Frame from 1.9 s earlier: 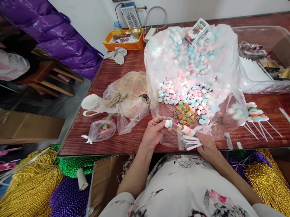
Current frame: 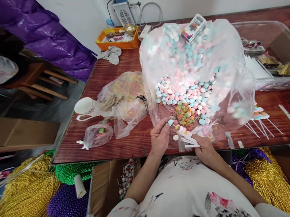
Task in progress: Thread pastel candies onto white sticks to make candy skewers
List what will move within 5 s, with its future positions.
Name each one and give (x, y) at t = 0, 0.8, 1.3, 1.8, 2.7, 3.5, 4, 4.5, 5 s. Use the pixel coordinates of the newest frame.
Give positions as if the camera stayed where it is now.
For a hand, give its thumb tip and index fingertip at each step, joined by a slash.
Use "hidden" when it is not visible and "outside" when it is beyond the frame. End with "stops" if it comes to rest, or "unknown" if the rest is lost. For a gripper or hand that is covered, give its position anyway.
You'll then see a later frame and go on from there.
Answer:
bunch of white sticks: (191, 142) (192, 145) (188, 144) (204, 136) (193, 146) (192, 147) (190, 146) (187, 144) (219, 146)
white stick with pastel candies: (184, 131) (184, 133) (184, 133) (197, 128) (186, 135) (188, 136) (183, 134) (184, 133) (210, 128)
blue round candy: (170, 122) (176, 126) (180, 129) (191, 121) (178, 131) (181, 131) (177, 129) (177, 129) (203, 119)
white round candy: (176, 137) (176, 137) (176, 137) (178, 138) (173, 126) (179, 129) (174, 127) (176, 127) (198, 117)
left hand: (170, 125)/(169, 119) (175, 129)/(176, 124) (178, 133)/(179, 128) (178, 138)/(178, 136) (170, 128)/(171, 124) (176, 135)/(180, 129) (171, 132)/(172, 122) (176, 133)/(178, 123) (178, 133)/(179, 121)
right hand: (198, 146)/(189, 143) (196, 145)/(189, 146) (194, 145)/(187, 145) (205, 139)/(202, 143) (198, 146)/(190, 146) (199, 147)/(194, 148) (195, 146)/(187, 145) (197, 147)/(190, 146) (219, 140)/(215, 143)

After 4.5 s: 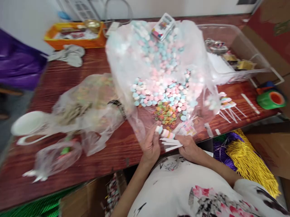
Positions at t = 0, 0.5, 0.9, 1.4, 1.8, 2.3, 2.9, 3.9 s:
bunch of white sticks: (172, 143) (200, 139) (236, 104) (201, 123) (199, 122) (204, 120) (215, 123) (179, 142)
white stick with pastel candies: (167, 134) (191, 124) (224, 102) hidden hidden hidden hidden hidden
white stick with pastel candies: hidden hidden hidden hidden hidden (196, 115) (197, 117) (164, 133)
blue round candy: (160, 130) (183, 117) hidden hidden hidden hidden hidden hidden
white round candy: (158, 129) (179, 115) hidden hidden hidden hidden hidden hidden
blue and pink round candy: hidden hidden hidden hidden hidden hidden (182, 105) (150, 125)
left hand: (158, 135)/(159, 124) (160, 135)/(159, 123) (160, 136)/(163, 129) (183, 120)/(184, 120) (181, 112)/(185, 110) (182, 111)/(184, 109) (183, 107)/(186, 102) (152, 130)/(147, 123)
right hand: (182, 145)/(174, 146) (200, 133)/(197, 137) (232, 108)/(229, 111) (192, 126)/(186, 125) (194, 127)/(187, 121) (197, 123)/(192, 116) (199, 125)/(196, 123) (180, 143)/(167, 136)

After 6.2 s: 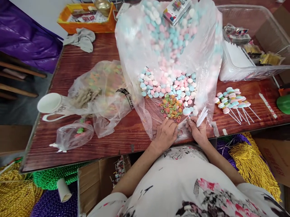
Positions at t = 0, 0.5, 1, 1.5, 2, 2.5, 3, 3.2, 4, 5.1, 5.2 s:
bunch of white sticks: (202, 117) (200, 118) (184, 134) (179, 136) (184, 139) (199, 118) (190, 123) (187, 126) (180, 136) stops
white stick with pastel candies: (188, 113) (186, 114) (172, 127) (170, 126) (171, 128) (186, 116) (181, 119) (179, 121) (173, 128) stops
blue and pink round candy: (187, 112) (185, 113) (171, 126) (169, 125) (171, 128) (186, 117) (182, 120) (180, 122) (176, 129) stops
yellow candy ring: hidden hidden (159, 122) (161, 121) (165, 127) (186, 114) (180, 119) (177, 120) (173, 127) stops
blue round candy: hidden hidden hidden hidden hidden hidden (149, 105) (152, 114) (159, 125) (163, 121) (164, 120)
left hand: (176, 128)/(178, 129) (176, 132)/(180, 131) (159, 125)/(156, 121) (160, 128)/(162, 124) (166, 127)/(155, 111) (157, 101)/(154, 95) (153, 105)/(152, 103) (152, 115)/(151, 111) (156, 127)/(157, 123) (160, 123)/(163, 120) (163, 125)/(165, 120)
right hand: (189, 121)/(187, 124) (188, 122)/(186, 126) (184, 135)/(176, 132) (185, 138)/(174, 133) (179, 137)/(173, 132) (186, 122)/(185, 126) (185, 124)/(184, 130) (185, 128)/(179, 127) (186, 136)/(174, 130) stops

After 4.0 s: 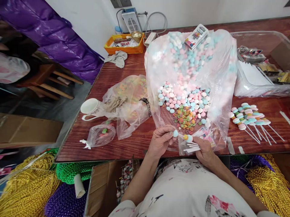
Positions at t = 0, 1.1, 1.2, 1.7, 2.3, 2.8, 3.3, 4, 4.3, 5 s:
bunch of white sticks: (193, 147) (193, 147) (193, 146) (197, 143) (208, 136) (196, 145) (197, 142) (193, 145) (196, 146) (238, 139)
white stick with pastel candies: (187, 137) (186, 136) (186, 136) (190, 136) (196, 132) (187, 136) (187, 135) (187, 136) (187, 138) (216, 128)
blue and pink round candy: (189, 139) (189, 139) (189, 138) (192, 137) (198, 134) (190, 139) (190, 137) (189, 138) (189, 140) (216, 132)
yellow candy ring: (186, 137) (185, 136) (185, 135) (190, 133) (196, 132) (187, 137) (187, 135) (187, 136) (186, 138) hidden
blue round candy: (175, 133) (178, 130) (179, 129) (186, 129) (193, 129) (184, 134) (185, 133) (184, 134) (184, 136) (217, 129)
pink round candy: hidden hidden hidden hidden hidden (176, 124) (176, 127) (179, 129) (181, 132) (218, 125)
left hand: (174, 134)/(173, 131) (176, 131)/(178, 128) (178, 134)/(180, 128) (187, 141)/(192, 132) (172, 111)/(175, 111) (176, 126)/(175, 122) (176, 130)/(173, 125) (177, 133)/(182, 129) (178, 136)/(184, 132) (182, 130)/(185, 127)
right hand: (198, 148)/(187, 140) (197, 148)/(187, 140) (198, 148)/(188, 141) (196, 145)/(190, 143) (199, 140)/(195, 139) (195, 146)/(190, 146) (194, 144)/(188, 143) (197, 147)/(188, 143) (195, 147)/(187, 145) (212, 133)/(210, 137)

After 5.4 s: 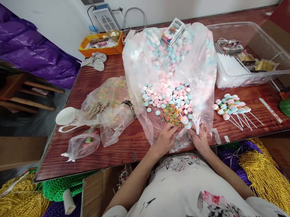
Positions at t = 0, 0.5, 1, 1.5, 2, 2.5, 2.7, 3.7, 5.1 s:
bunch of white sticks: (198, 125) (197, 124) (197, 124) (196, 125) (199, 127) (181, 142) (179, 142) (182, 140) (189, 131)
white stick with pastel candies: (186, 123) (186, 122) (186, 122) (185, 123) (186, 124) (174, 134) (172, 136) (174, 133) (180, 127)
blue and pink round candy: (188, 125) (188, 125) (188, 125) (188, 126) (188, 127) (177, 136) (176, 137) (178, 135) (183, 129)
blue round candy: (186, 122) (185, 121) (185, 121) (185, 122) (185, 123) (172, 134) (171, 135) (173, 133) (179, 127)
pink round candy: (184, 119) (183, 118) (184, 118) (183, 120) (183, 121) (169, 132) (168, 134) (170, 132) (177, 125)
small candy ring: hidden hidden hidden hidden (173, 133) (157, 128) (156, 130) (163, 131) (175, 123)
left hand: (176, 131)/(181, 128) (175, 129)/(175, 127) (173, 133)/(174, 134) (174, 133)/(175, 129) (173, 134)/(172, 129) (156, 131)/(149, 126) (156, 133)/(149, 129) (164, 135)/(164, 133) (150, 112)/(152, 111)
right hand: (189, 128)/(188, 133) (189, 129)/(189, 134) (189, 129)/(188, 133) (188, 129)/(188, 134) (190, 132)/(187, 134) (186, 144)/(176, 139) (185, 144)/(174, 141) (187, 144)/(177, 140) (186, 134)/(184, 137)

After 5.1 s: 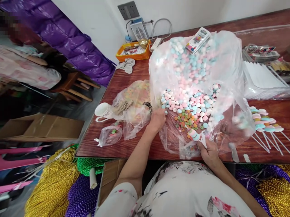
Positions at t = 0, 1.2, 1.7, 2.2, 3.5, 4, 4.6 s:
bunch of white sticks: (203, 140) (194, 153) (191, 150) (190, 152) (286, 128) (256, 134) (224, 141)
white stick with pastel candies: (194, 135) (187, 141) (187, 140) (182, 140) (266, 119) hidden hidden
blue and pink round candy: (197, 137) (190, 144) (191, 143) (187, 144) hidden hidden hidden
blue round candy: (193, 134) (186, 141) (187, 139) (183, 140) hidden hidden hidden
pink round candy: (191, 132) (183, 138) (184, 138) (180, 138) hidden hidden hidden
small candy ring: (190, 130) (180, 137) hidden hidden hidden hidden hidden
blue round candy: (165, 112) (170, 132) (175, 130) (175, 131) hidden hidden hidden
left hand: (166, 115)/(169, 115) (170, 134)/(168, 127) (176, 136)/(175, 128) (171, 139)/(176, 131) (181, 135)/(184, 126) (170, 140)/(174, 134) (170, 108)/(173, 108)
right hand: (200, 143)/(197, 146) (199, 155)/(187, 149) (200, 155)/(192, 151) (194, 154)/(183, 149) (264, 132)/(258, 138) unknown

